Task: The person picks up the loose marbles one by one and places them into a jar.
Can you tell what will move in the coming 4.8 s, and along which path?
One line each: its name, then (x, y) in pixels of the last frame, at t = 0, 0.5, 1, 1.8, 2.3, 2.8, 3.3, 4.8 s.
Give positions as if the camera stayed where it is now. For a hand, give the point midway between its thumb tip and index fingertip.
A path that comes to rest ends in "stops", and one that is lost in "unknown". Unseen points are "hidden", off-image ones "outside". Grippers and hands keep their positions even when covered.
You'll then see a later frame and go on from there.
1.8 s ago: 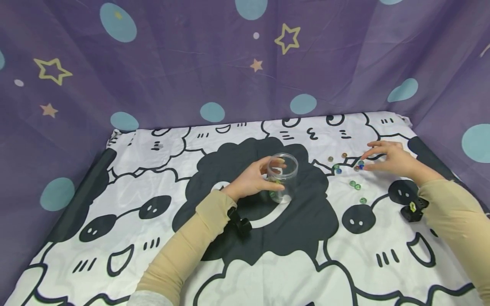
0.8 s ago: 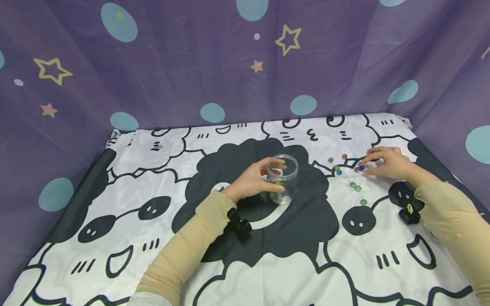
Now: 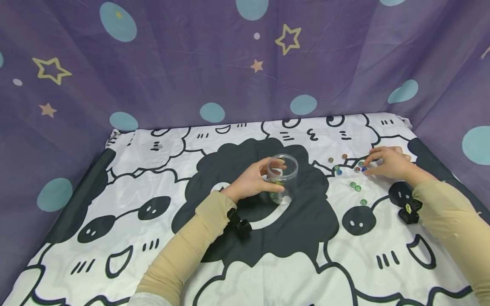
blue marble: (364, 169) (365, 169) (365, 167) (366, 163) (363, 161) (357, 155) (349, 154) (323, 150)
right hand: (360, 172) (361, 172) (361, 169) (362, 164) (358, 162) (353, 158) (345, 157) (319, 153)

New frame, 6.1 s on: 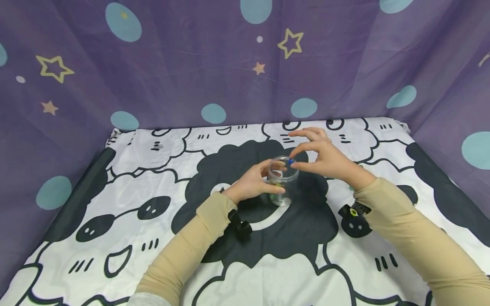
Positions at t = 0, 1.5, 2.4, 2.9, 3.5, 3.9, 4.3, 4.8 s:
right hand: (286, 163) (313, 157) (341, 150) (349, 150) (356, 155) (355, 159) (358, 163) (358, 166)

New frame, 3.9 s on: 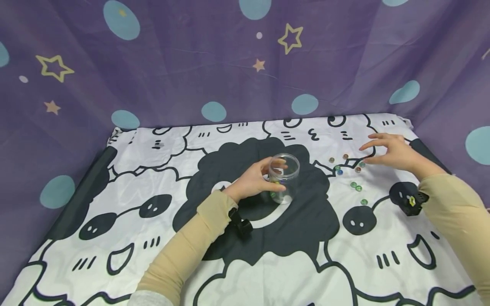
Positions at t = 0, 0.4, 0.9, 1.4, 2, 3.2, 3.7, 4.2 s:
green glass marble: (362, 164) (362, 164) (362, 164) (362, 164) (363, 164) (364, 159) (365, 158) (364, 152)

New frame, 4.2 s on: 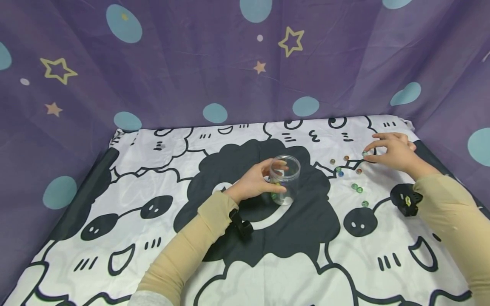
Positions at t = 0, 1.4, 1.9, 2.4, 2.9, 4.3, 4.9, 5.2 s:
green glass marble: (364, 154) (329, 146) (310, 149) (295, 156) hidden hidden hidden hidden
right hand: (361, 156) (325, 149) (307, 152) (290, 158) (290, 158) (332, 152) (345, 151) (350, 154)

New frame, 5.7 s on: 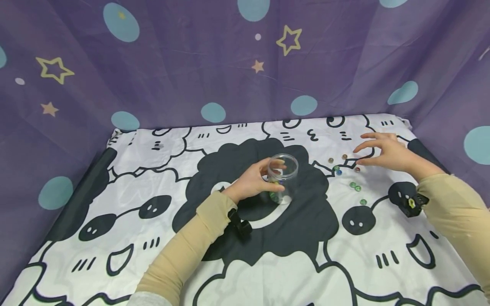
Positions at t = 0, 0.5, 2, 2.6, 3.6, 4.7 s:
reddish-brown marble: (357, 169) (357, 169) (357, 168) (357, 164) (349, 156) (323, 160)
right hand: (351, 159) (352, 167) (352, 171) (352, 165) (345, 159) (318, 163)

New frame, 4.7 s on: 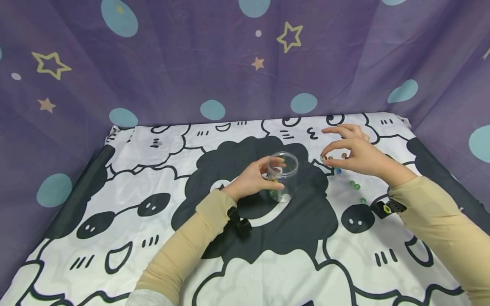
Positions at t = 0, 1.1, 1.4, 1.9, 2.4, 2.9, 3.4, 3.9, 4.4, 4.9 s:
right hand: (318, 161) (288, 162) (291, 161) (304, 158) (320, 156) (333, 149) (343, 146) (346, 149) (345, 151) (342, 152)

